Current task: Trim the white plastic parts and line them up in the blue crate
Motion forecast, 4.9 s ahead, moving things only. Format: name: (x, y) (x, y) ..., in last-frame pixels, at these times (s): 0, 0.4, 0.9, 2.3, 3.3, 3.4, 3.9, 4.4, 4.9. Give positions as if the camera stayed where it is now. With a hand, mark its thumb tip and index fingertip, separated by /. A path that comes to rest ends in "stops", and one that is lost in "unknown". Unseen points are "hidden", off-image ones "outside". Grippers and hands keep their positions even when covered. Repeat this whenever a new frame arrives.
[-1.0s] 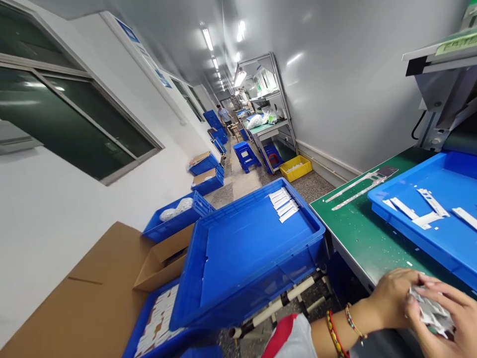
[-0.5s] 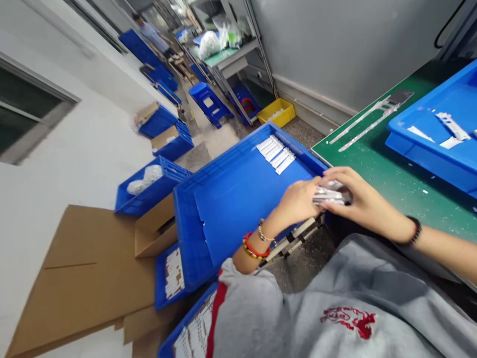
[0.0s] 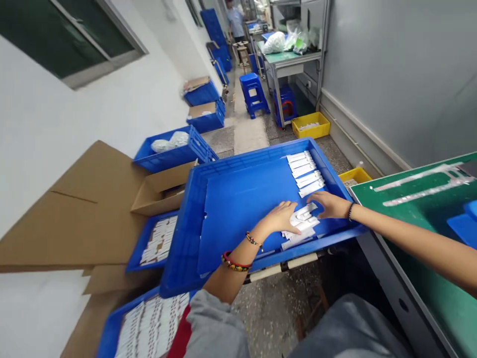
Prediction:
left hand: (297, 235)/(296, 210) (292, 224)/(294, 219) (295, 218)/(287, 218) (291, 215)/(290, 215) (291, 214)/(294, 213) stops
right hand: (319, 215)/(307, 204) (316, 210)/(310, 207) (320, 196)/(318, 200) (317, 202)/(316, 199) (307, 148)/(309, 146) (307, 149)/(308, 147) (309, 155)/(311, 152) (316, 163)/(317, 160) (322, 175)/(321, 169)

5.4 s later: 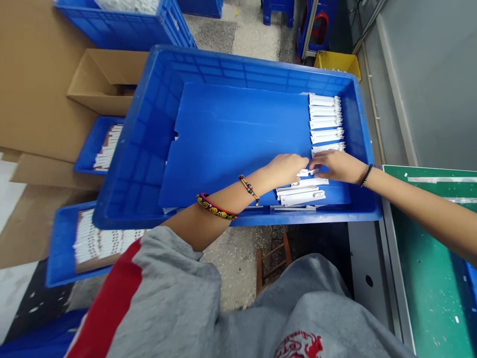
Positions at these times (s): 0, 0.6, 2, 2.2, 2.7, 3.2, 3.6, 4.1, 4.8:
left hand: (295, 176)/(301, 172) (294, 173)/(295, 167) (296, 186)/(298, 182) (295, 185)/(297, 186) (296, 185)/(299, 183) (290, 187)/(292, 192) (281, 185)/(285, 184) (291, 189)/(295, 193) (293, 184)/(297, 180)
right hand: (317, 173)/(313, 171) (318, 174)/(313, 172) (345, 158)/(346, 163) (344, 160)/(345, 164) (324, 184)/(322, 183) (311, 183)/(300, 183) (326, 183)/(324, 187) (324, 200)/(320, 197) (320, 185)/(311, 184)

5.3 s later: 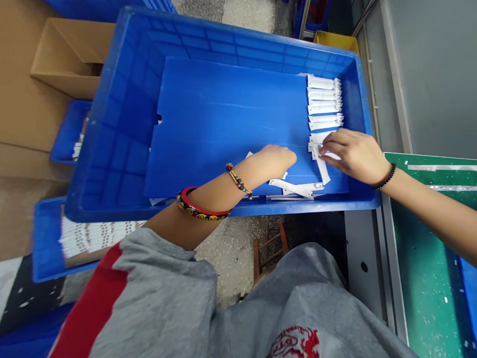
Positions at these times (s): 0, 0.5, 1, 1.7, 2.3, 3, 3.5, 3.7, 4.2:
white plastic strip: (321, 166) (305, 166) (308, 169) (307, 169) (311, 169) (329, 162) (329, 162) (329, 162) hidden
white plastic strip: (307, 187) (307, 187) (307, 187) (307, 189) (312, 178) (329, 168) hidden hidden hidden
left hand: (278, 170)/(282, 172) (275, 174)/(280, 174) (277, 172)/(281, 172) (276, 171)/(282, 173) (277, 171)/(281, 173) (287, 170)/(285, 162) (280, 176)/(285, 174) (286, 172)/(289, 174) (288, 169)/(294, 169)
right hand: (321, 154)/(320, 157) (322, 167)/(326, 170) (325, 178)/(328, 181) (321, 188)/(317, 173) (322, 179)/(322, 172) (306, 195)/(308, 193) (316, 188)/(315, 184) (314, 187)/(316, 186) (314, 181)/(311, 180)

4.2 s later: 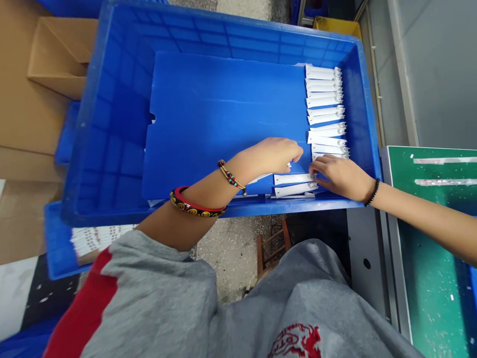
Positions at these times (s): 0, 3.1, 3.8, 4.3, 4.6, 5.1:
white plastic strip: (260, 178) (367, 2) outside hidden hidden hidden
left hand: (287, 166)/(294, 166) (280, 72)/(274, 70) unknown
right hand: (315, 177)/(312, 177) (337, 203)/(335, 197) (410, 352)/(403, 336) outside outside outside

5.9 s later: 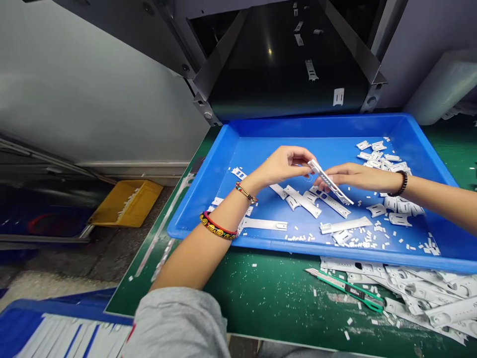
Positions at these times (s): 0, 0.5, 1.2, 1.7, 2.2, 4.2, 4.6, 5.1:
white plastic strip with cutouts: (330, 182) (328, 183) (357, 293) hidden hidden hidden hidden hidden
white plastic strip with three holes: (332, 203) (332, 203) (332, 203) (330, 199) (328, 189) (329, 281) stops
plain white plastic strip: (303, 201) (303, 201) (303, 201) (303, 201) (303, 201) (308, 204) (315, 200) (316, 183)
plain white plastic strip: (345, 225) (345, 225) (345, 225) (345, 225) (345, 225) (345, 225) (336, 213) (328, 198)
left hand: (313, 172)/(314, 168) (325, 181)/(321, 179) (316, 172)/(316, 178) (311, 202)/(315, 193) (318, 189)/(320, 181) (301, 201)/(308, 194) (301, 203)/(306, 201) (309, 185)/(313, 188)
right hand: (323, 178)/(314, 188) (321, 180)/(325, 195) (367, 293)/(354, 290) (332, 203)/(334, 193) (327, 200)/(325, 193) outside/(378, 308) (341, 216)/(349, 217) (337, 207)/(334, 206)

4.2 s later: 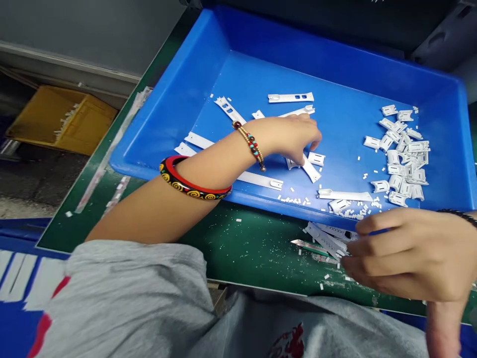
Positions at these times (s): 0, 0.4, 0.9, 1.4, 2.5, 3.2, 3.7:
plain white plastic strip: (309, 167) (318, 164) (328, 143) (323, 147) (354, 113) (355, 108) (362, 102)
plain white plastic strip: (344, 195) (336, 182) (338, 164) (376, 108) (356, 112) (359, 106) (370, 102)
white plastic strip with holes: hidden outside outside outside (347, 101) (359, 106) (375, 103)
white plastic strip with notched end: (300, 112) (300, 112) (300, 112) hidden (304, 109) (338, 115) (348, 118)
left hand: (302, 162)/(310, 156) (302, 164)/(307, 164) (321, 143)/(321, 149) (321, 142)/(330, 138) (299, 133)/(303, 111) (334, 129)/(324, 140) (342, 137)/(336, 147)
right hand: (383, 340)/(368, 280) (342, 187)/(348, 190) (348, 176)/(341, 175) (375, 111)/(376, 135) (358, 117)/(363, 112) (350, 127)/(346, 120) (354, 127)/(351, 123)

